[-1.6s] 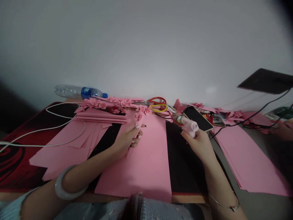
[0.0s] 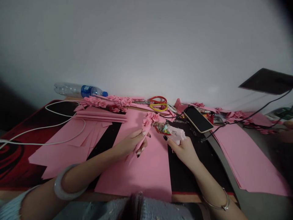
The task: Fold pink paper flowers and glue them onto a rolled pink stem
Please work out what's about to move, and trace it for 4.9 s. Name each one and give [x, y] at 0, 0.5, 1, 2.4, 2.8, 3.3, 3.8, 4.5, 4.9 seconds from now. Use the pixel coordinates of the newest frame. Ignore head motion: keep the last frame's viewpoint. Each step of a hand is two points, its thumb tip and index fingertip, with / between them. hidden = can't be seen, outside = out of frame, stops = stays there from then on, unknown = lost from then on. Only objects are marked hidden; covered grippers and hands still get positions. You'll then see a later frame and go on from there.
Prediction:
rolled pink paper stem with flowers: [146, 130] [140, 124] [139, 123] [138, 123] [138, 122] [137, 122] [138, 123] stops
pale pink hot glue gun: [173, 132] [179, 133] [184, 136] [187, 138] stops
left hand: [148, 132]/[149, 138] [142, 126]/[144, 131] [141, 124]/[143, 130] [141, 124]/[143, 128] [140, 124]/[142, 128] [140, 124]/[141, 128] [140, 124]/[142, 129] stops
right hand: [168, 139]/[170, 144] [178, 139]/[174, 132] [189, 143]/[185, 135] [150, 145]/[152, 131] [148, 140]/[149, 141] [164, 125]/[164, 133] [176, 117]/[172, 120] [167, 125]/[165, 133] [170, 122]/[167, 126]

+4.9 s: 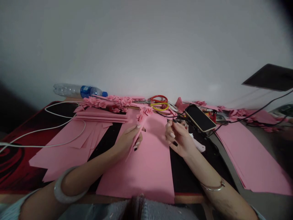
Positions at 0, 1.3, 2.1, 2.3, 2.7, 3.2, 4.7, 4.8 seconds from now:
rolled pink paper stem with flowers: [141, 124] [141, 123] [136, 118] [139, 121] [133, 117] [123, 111] [130, 116] [131, 116]
left hand: [142, 126]/[144, 131] [142, 125]/[144, 130] [146, 128]/[139, 130] [149, 133]/[141, 131] [145, 128]/[136, 127] [135, 121]/[127, 121] [140, 125]/[135, 125] [140, 125]/[136, 124]
right hand: [172, 122]/[169, 126] [171, 122]/[166, 120] [152, 140]/[150, 136] [149, 141]/[149, 136] [155, 133]/[153, 126] [146, 111]/[141, 112] [155, 112]/[155, 115] [157, 116]/[157, 118]

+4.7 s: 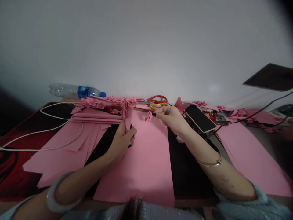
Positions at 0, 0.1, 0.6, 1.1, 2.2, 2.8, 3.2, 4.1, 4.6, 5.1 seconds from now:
rolled pink paper stem with flowers: [128, 117] [130, 117] [136, 119] [135, 119] [142, 126] [146, 129] stops
small pink paper flower: [149, 116] [150, 120] [147, 137] [169, 125] [162, 125] stops
left hand: [139, 127]/[133, 127] [139, 127]/[135, 126] [146, 130]/[140, 128] [144, 131]/[139, 127] [144, 134]/[143, 139] [146, 136]/[142, 144] stops
right hand: [154, 114]/[154, 116] [156, 117]/[156, 120] [152, 135]/[152, 138] [171, 126]/[171, 128] [166, 128]/[164, 129] [160, 133]/[155, 133] [160, 132]/[156, 132] [159, 133]/[156, 134] stops

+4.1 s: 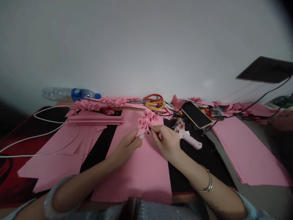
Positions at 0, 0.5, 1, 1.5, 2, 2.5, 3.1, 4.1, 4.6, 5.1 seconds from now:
rolled pink paper stem with flowers: [142, 128] [142, 129] [142, 128] [142, 129] [143, 129] [142, 128] [142, 129] [140, 127] [142, 129] [134, 122]
small pink paper flower: [157, 121] [157, 121] [157, 121] [157, 121] [157, 121] [156, 121] [156, 121] [153, 123] [157, 121] [131, 150]
left hand: [143, 135]/[138, 143] [143, 135]/[140, 143] [143, 135]/[139, 144] [143, 135]/[138, 144] [143, 136]/[139, 145] [142, 134]/[139, 144] [142, 135]/[146, 139] [140, 134]/[137, 143] [142, 135]/[142, 143] [136, 128]/[141, 127]
right hand: [154, 131]/[151, 132] [155, 130]/[152, 132] [155, 130]/[152, 132] [154, 130]/[152, 133] [153, 129]/[152, 132] [155, 130]/[152, 128] [154, 130]/[150, 127] [154, 131]/[153, 126] [154, 131]/[152, 132] [166, 126]/[163, 123]

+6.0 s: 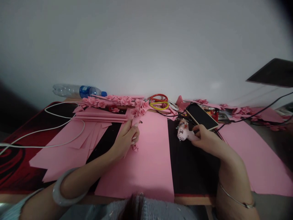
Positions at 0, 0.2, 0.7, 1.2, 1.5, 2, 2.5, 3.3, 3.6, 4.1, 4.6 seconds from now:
rolled pink paper stem with flowers: [136, 119] [137, 120] [140, 121] [143, 123] stops
pale pink hot glue gun: [187, 133] [190, 127] [195, 121] [179, 129] [176, 131] [172, 134] [177, 130] stops
left hand: [140, 125]/[135, 130] [140, 125]/[135, 130] [143, 127]/[141, 133] [144, 131]/[144, 138] [143, 131]/[144, 137] [143, 130]/[143, 134] [142, 133]/[140, 140] stops
right hand: [194, 140]/[192, 131] [195, 135]/[193, 128] [187, 128]/[187, 122] [172, 136]/[170, 130] [169, 138]/[168, 135] [166, 140]/[165, 138] [170, 136]/[169, 134] stops

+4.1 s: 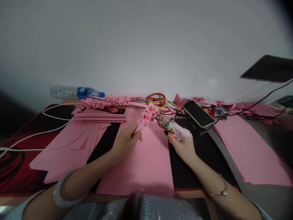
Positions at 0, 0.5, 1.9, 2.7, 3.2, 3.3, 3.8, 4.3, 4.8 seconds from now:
rolled pink paper stem with flowers: [142, 122] [142, 122] [128, 112] [130, 115] [133, 116] [132, 115] [140, 120] [141, 120] [143, 123]
pale pink hot glue gun: [174, 128] [175, 129] [164, 132] [180, 130] [188, 134] stops
small pink paper flower: [135, 149] [135, 149] [135, 149] [135, 149] [133, 146] [139, 143] [143, 137] [145, 135] [153, 127]
left hand: [141, 131]/[140, 139] [141, 132]/[140, 138] [131, 117]/[130, 119] [133, 118]/[129, 125] [135, 119]/[132, 128] [135, 120]/[133, 125] [145, 129]/[140, 132] [145, 132]/[143, 129] [142, 131]/[141, 134]
right hand: [168, 133]/[166, 131] [168, 134]/[166, 132] [168, 138]/[163, 130] [183, 133]/[177, 124] [135, 149]/[138, 148] [141, 146]/[141, 146] [146, 141]/[144, 139] [149, 138]/[147, 135] [160, 130]/[157, 128]

